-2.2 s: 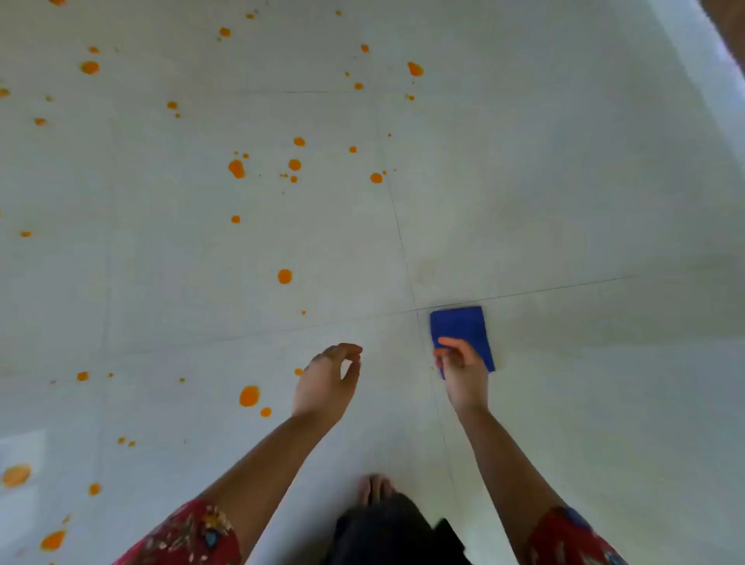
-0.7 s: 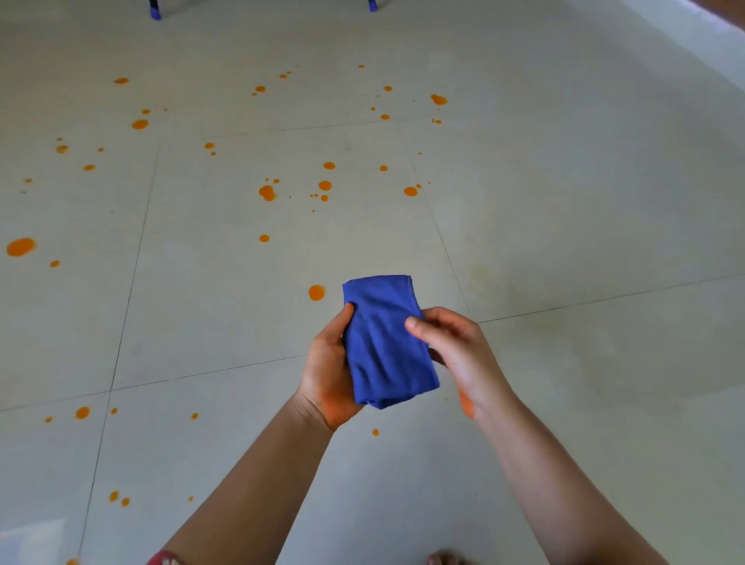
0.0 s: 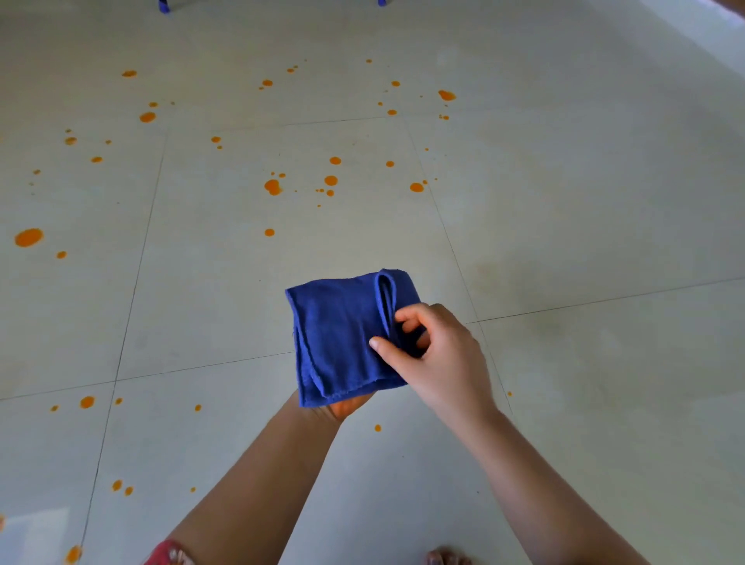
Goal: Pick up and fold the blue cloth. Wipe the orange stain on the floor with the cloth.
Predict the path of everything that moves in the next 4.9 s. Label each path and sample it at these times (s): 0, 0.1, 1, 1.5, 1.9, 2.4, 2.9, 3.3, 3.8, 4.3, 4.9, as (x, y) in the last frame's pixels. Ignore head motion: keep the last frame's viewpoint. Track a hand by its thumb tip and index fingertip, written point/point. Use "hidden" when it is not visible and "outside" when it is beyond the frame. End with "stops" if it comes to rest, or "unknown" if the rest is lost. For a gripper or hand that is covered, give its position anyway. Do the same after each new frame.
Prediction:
blue cloth: (353, 337) (355, 334) (498, 360) (516, 419) (498, 402) (461, 455) (428, 476) (394, 452) (365, 439) (345, 434) (332, 403)
right hand: (379, 339)/(396, 328) (394, 330)/(406, 333) (514, 342)/(511, 337) (470, 399)/(497, 365) (467, 393)/(472, 362) (438, 461)/(424, 424) (408, 495)/(382, 465) (377, 466)/(355, 434) (357, 463)/(327, 441) (343, 464)/(309, 453) (323, 423)/(296, 404)

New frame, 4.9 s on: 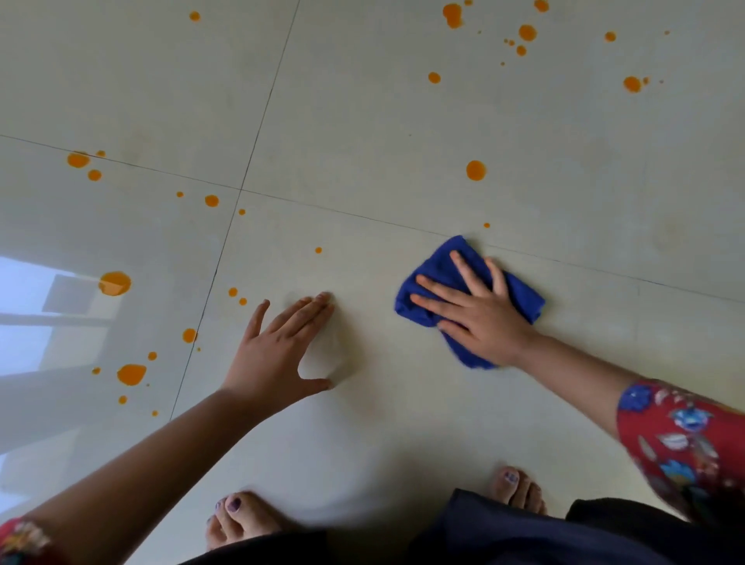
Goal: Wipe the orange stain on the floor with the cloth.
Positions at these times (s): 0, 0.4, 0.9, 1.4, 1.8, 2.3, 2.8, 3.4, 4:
blue cloth: (469, 302) (431, 305) (387, 298) (354, 288) (370, 262) (351, 237) (288, 274) (297, 341) (246, 285)
left hand: (335, 380)/(326, 299) (305, 361)/(281, 290) (270, 357)/(243, 282) (271, 356)/(233, 274) (270, 358)/(215, 271) (272, 354)/(217, 272) (209, 404)/(145, 355) (102, 406)/(71, 378) (81, 410)/(45, 390)
right hand: (439, 316)/(416, 287) (416, 323)/(383, 301) (370, 314)/(344, 280) (329, 306)/(311, 269) (343, 276)/(328, 240) (324, 248)/(310, 212) (265, 301)/(238, 271) (298, 371)/(256, 366) (227, 305)/(199, 279)

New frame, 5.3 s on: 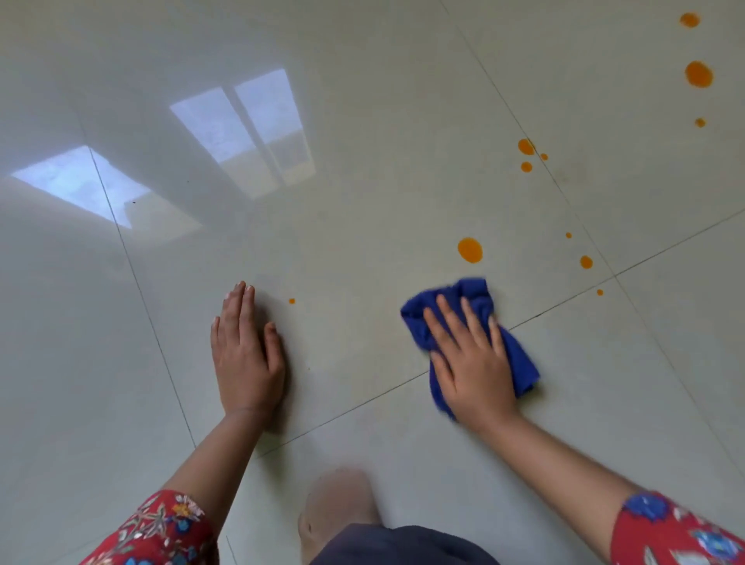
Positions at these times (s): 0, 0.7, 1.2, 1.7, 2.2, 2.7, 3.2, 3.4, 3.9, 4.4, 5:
blue cloth: (468, 347) (343, 345) (359, 349) (510, 340) (558, 340) (562, 334) (585, 322) (643, 290) (621, 244) (589, 165) (534, 174)
left hand: (266, 326)/(247, 289) (258, 333)/(243, 291) (269, 334)/(261, 292) (386, 273)/(382, 234) (424, 261)/(422, 219) (425, 263)/(422, 218) (446, 202)/(449, 165) (448, 201)/(451, 164) (448, 202)/(451, 167) (450, 200)/(452, 166) (424, 201)/(434, 160)
right hand: (433, 349)/(428, 307) (314, 364)/(290, 335) (335, 367)/(316, 333) (481, 354)/(463, 316) (521, 339)/(520, 298) (531, 335)/(524, 296) (556, 322)/(548, 284) (610, 279)/(621, 246) (588, 233)/(603, 198) (562, 152)/(571, 123) (509, 173)/(502, 141)

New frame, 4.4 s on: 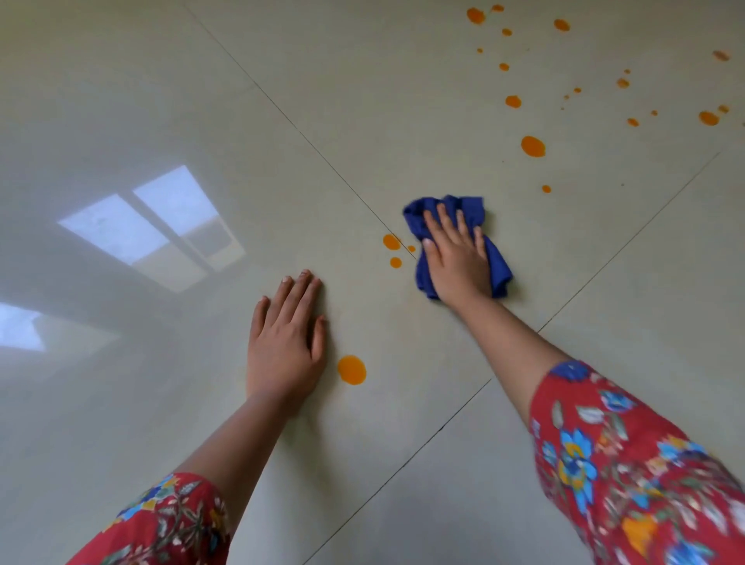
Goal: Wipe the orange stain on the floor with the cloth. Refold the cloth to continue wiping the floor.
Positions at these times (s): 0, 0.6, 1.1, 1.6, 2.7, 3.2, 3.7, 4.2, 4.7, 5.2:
blue cloth: (456, 247) (404, 268) (379, 369) (387, 425) (410, 233) (479, 366) (555, 449) (411, 469) (504, 493) (631, 424)
left hand: (317, 317)/(314, 278) (287, 325)/(291, 277) (284, 322)/(286, 279) (300, 326)/(304, 281) (319, 319)/(313, 277) (326, 322)/(317, 284) (332, 409)/(347, 382) (334, 383)/(348, 366) (468, 382)/(456, 392) (548, 360)/(582, 375)
right hand: (427, 239)/(429, 209) (378, 271)/(364, 240) (363, 392)/(329, 369) (373, 448)/(335, 424) (383, 230)/(382, 196) (449, 363)/(454, 321) (525, 428)/(536, 388) (402, 422)/(396, 437) (498, 468)/(461, 425) (691, 391)/(665, 383)

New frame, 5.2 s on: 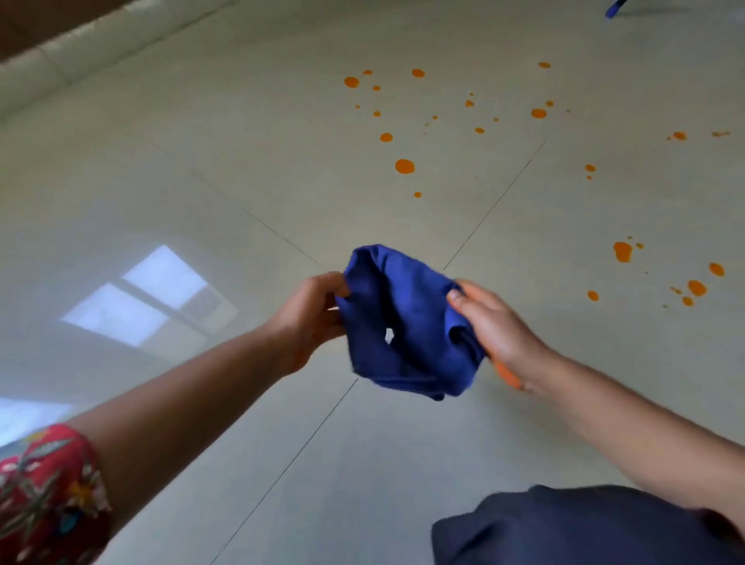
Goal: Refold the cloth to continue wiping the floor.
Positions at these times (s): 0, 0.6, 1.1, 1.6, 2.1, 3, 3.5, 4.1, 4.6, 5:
blue cloth: (407, 323) (515, 282) (623, 319) (743, 389) (665, 456) (620, 438) (591, 406) (628, 321) (617, 333) (700, 374)
left hand: (350, 297)/(365, 300) (503, 239)/(507, 247) (579, 291)/(610, 287) (675, 406)/(687, 392) (536, 353)/(532, 328) (522, 356)/(529, 327) (516, 348)/(514, 320) (566, 331)/(549, 293) (553, 331)/(546, 292) (557, 329)/(548, 292)
right hand: (445, 296)/(424, 295) (575, 254)/(523, 261) (650, 323)/(646, 303) outside (630, 440)/(637, 409) (591, 438)/(573, 403) (563, 404)/(546, 376) (610, 307)/(606, 286) (591, 324)/(586, 299) (668, 354)/(673, 331)

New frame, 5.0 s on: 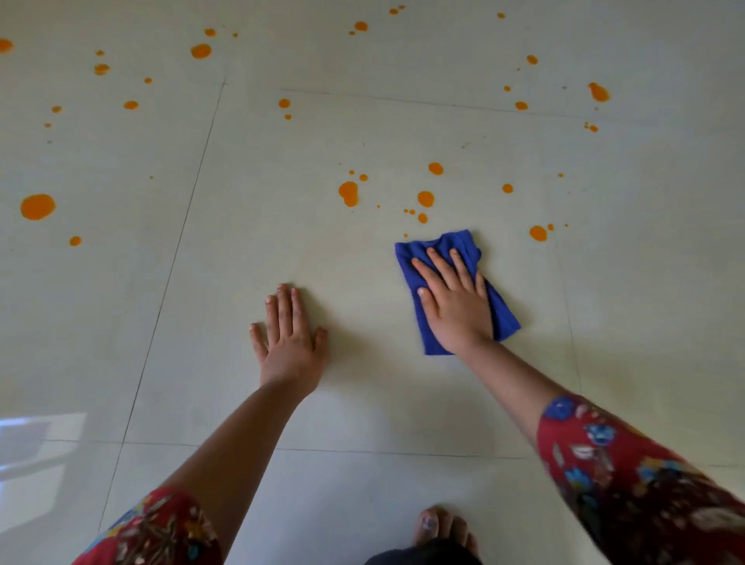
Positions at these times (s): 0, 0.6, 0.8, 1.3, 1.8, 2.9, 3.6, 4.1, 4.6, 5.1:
blue cloth: (454, 292) (384, 311) (391, 302) (362, 267) (249, 246) (131, 223) (72, 264) (24, 219) outside outside
left hand: (316, 326)/(289, 289) (312, 316)/(309, 275) (288, 287)/(293, 250) (227, 277)/(237, 242) (141, 261)/(150, 226) outside outside outside stops
right hand: (424, 288)/(420, 259) (352, 317)/(338, 294) (364, 309)/(345, 294) (336, 272)/(313, 249) (212, 254)/(219, 223) (108, 244)/(86, 221) (53, 292)/(15, 279) outside outside outside

